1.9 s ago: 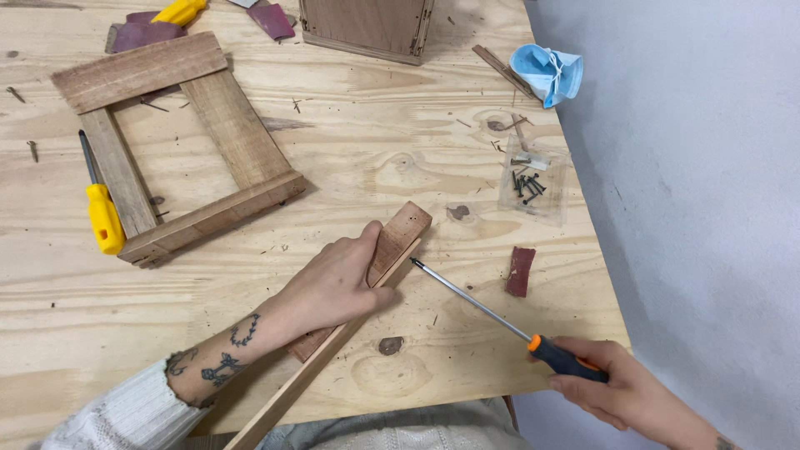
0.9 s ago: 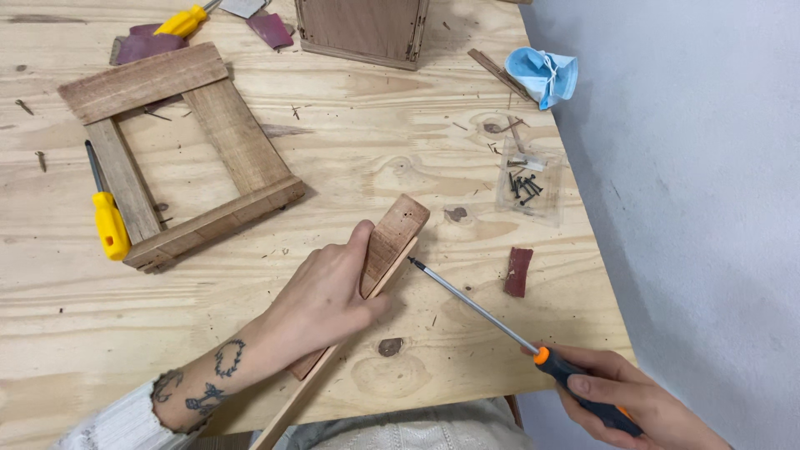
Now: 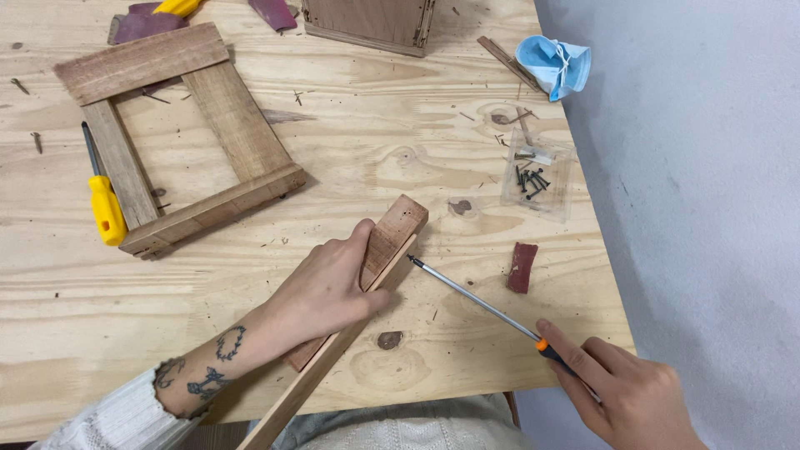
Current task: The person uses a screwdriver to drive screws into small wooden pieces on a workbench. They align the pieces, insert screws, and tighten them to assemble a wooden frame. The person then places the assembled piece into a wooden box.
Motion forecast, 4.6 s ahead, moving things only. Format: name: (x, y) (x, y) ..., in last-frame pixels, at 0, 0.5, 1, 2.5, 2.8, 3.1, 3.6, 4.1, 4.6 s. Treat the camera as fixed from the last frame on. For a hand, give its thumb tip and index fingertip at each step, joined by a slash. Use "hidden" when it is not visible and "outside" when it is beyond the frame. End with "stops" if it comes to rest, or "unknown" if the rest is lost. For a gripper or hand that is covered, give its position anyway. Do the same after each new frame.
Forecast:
black and orange screwdriver: (544, 346) (546, 355) (543, 382) (557, 341) (559, 351) (551, 346) (553, 303) (542, 305) (541, 298)
wooden slat with attached block: (341, 325) (342, 324) (351, 325) (344, 310) (347, 315) (352, 317) (347, 318) (337, 309) (339, 310)
dark screw: (410, 257) (412, 259) (420, 267) (405, 233) (411, 252) (415, 255) (408, 243) (403, 231) (403, 230)
left hand: (394, 299)/(374, 252) (390, 301)/(373, 258) (401, 307)/(381, 260) (381, 279)/(376, 226) (400, 302)/(375, 246) (400, 301)/(378, 258) (393, 283)/(377, 254) (382, 270)/(369, 232) (387, 269)/(373, 238)
right hand: (560, 362)/(545, 324) (560, 393)/(533, 338) (572, 391)/(513, 379) (591, 378)/(527, 353) (586, 370)/(524, 363) (562, 383)/(536, 379) (584, 334)/(559, 285) (577, 322)/(539, 329) (559, 333)/(528, 284)

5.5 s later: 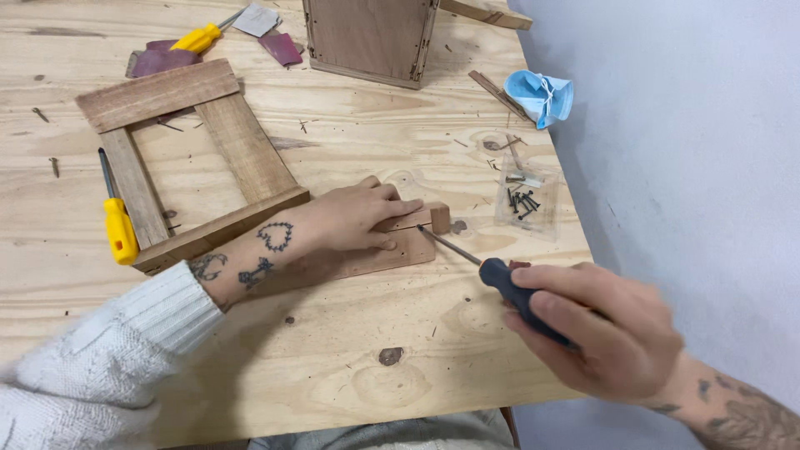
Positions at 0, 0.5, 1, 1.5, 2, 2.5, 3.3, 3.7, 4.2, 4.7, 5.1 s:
black and orange screwdriver: (494, 271) (507, 244) (503, 246) (501, 245) (504, 242) (483, 253) (458, 241) (450, 257) (473, 239) (566, 222) (509, 231)
wooden slat with attached block: (348, 251) (331, 249) (331, 249) (330, 249) (330, 250) (331, 250) (332, 250) (332, 250) (338, 248) (337, 256) (352, 241)
dark screw: (420, 228) (420, 224) (418, 227) (417, 227) (417, 227) (416, 225) (414, 228) (412, 228) (421, 227) (424, 226) (432, 214)
left hand: (399, 244)/(424, 202) (416, 256)/(397, 211) (413, 257)/(394, 214) (413, 257)/(395, 213) (414, 256)/(393, 214) (415, 257)/(395, 213) (415, 269)/(398, 213) (418, 268)/(398, 214) (382, 275)/(364, 199) (338, 292)/(323, 227) (322, 284)/(327, 229)
right hand: (510, 320)/(538, 306) (532, 266)/(585, 254) (537, 259)/(590, 248) (537, 257)/(595, 246) (539, 255)/(595, 246) (498, 275)/(548, 270) (488, 231)/(506, 255) (444, 332)/(498, 320) (499, 277)/(529, 280) (509, 212)/(548, 234) (471, 238)/(460, 198)

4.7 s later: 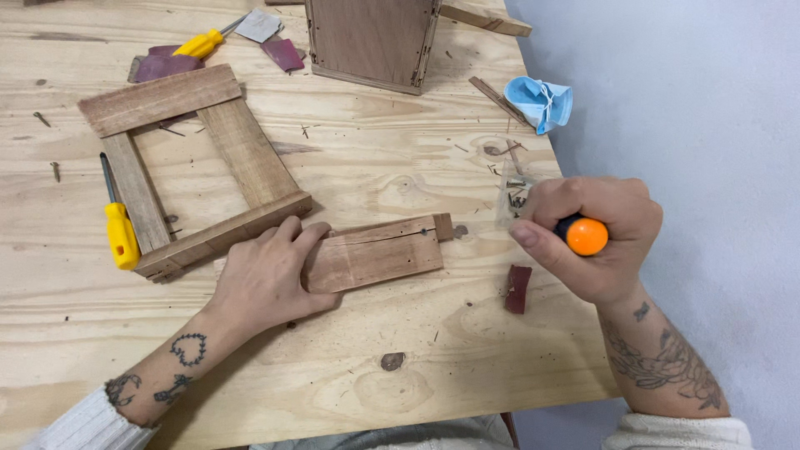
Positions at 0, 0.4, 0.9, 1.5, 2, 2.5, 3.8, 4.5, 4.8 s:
black and orange screwdriver: (569, 230) (510, 237) (494, 246) (470, 268) (604, 197) (533, 202) (486, 182) (478, 190) (494, 158)
wooden slat with attached block: (338, 261) (353, 247) (356, 259) (333, 264) stops
dark screw: (424, 231) (433, 219) (438, 235) (424, 255) (433, 259) stops
left hand: (338, 298)/(323, 232) (323, 290)/(328, 234) (324, 300)/(329, 235) (362, 278)/(399, 241) (381, 278)/(402, 246) (381, 267)/(394, 252) (378, 265)/(387, 260) (379, 265)/(388, 250) (383, 267)/(395, 254)
right hand: (512, 220)/(551, 242) (473, 244)/(461, 204) (470, 253)/(456, 224) (443, 282)/(436, 250) (690, 109)/(693, 122) (625, 95)/(625, 117) (504, 52)/(505, 96) (463, 77)/(502, 97) (528, 23)/(534, 51)

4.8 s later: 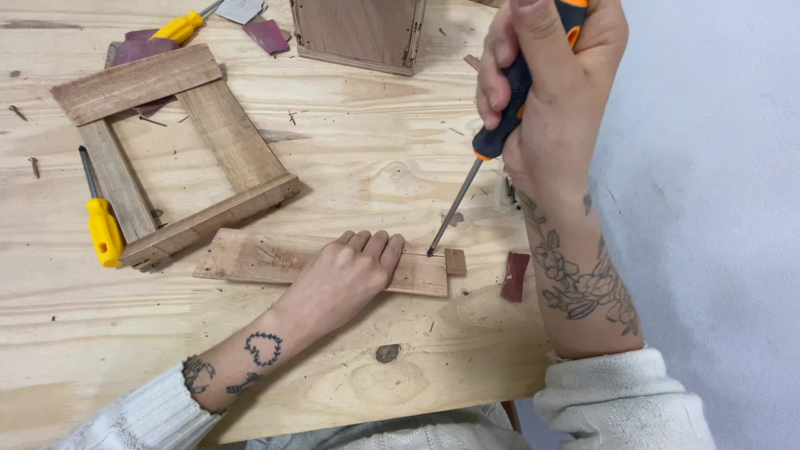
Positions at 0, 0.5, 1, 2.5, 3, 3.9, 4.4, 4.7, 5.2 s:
black and orange screwdriver: (489, 143) (477, 134) (484, 139) (469, 117) (480, 121) (473, 111) (444, 107) (455, 103) (435, 131)
dark screw: (429, 254) (430, 251) (430, 252) (429, 238) stops
right hand: outside/(531, 21) outside/(501, 21) (592, 8)/(544, 33) outside (518, 40)/(540, 13) (490, 27)/(524, 4) (440, 11)/outside (447, 24)/(476, 0) outside

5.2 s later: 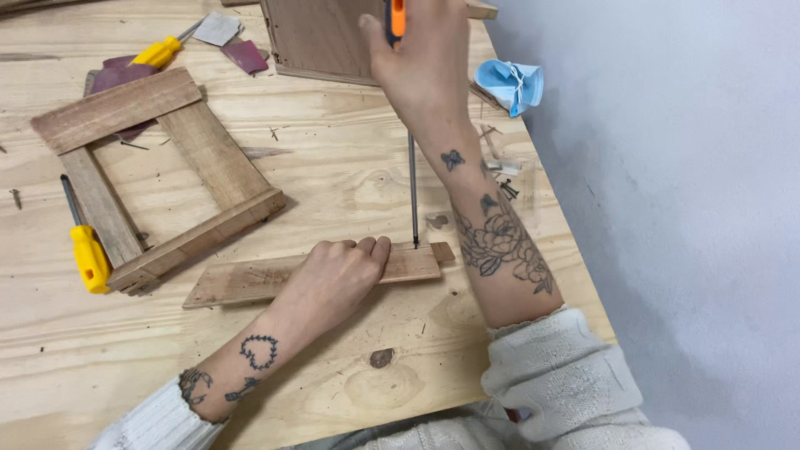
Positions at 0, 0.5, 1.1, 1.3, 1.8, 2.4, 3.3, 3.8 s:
black and orange screwdriver: (411, 138) (429, 105) (450, 112) (419, 104) (431, 105) (418, 106) (432, 112) (422, 110)
right hand: (367, 16)/outside (405, 14)/(414, 22) (474, 49)/(480, 15) (396, 24)/(417, 18) (433, 39)/(437, 25) (388, 14)/(406, 20) (415, 47)/(430, 14) (385, 52)/(403, 28)

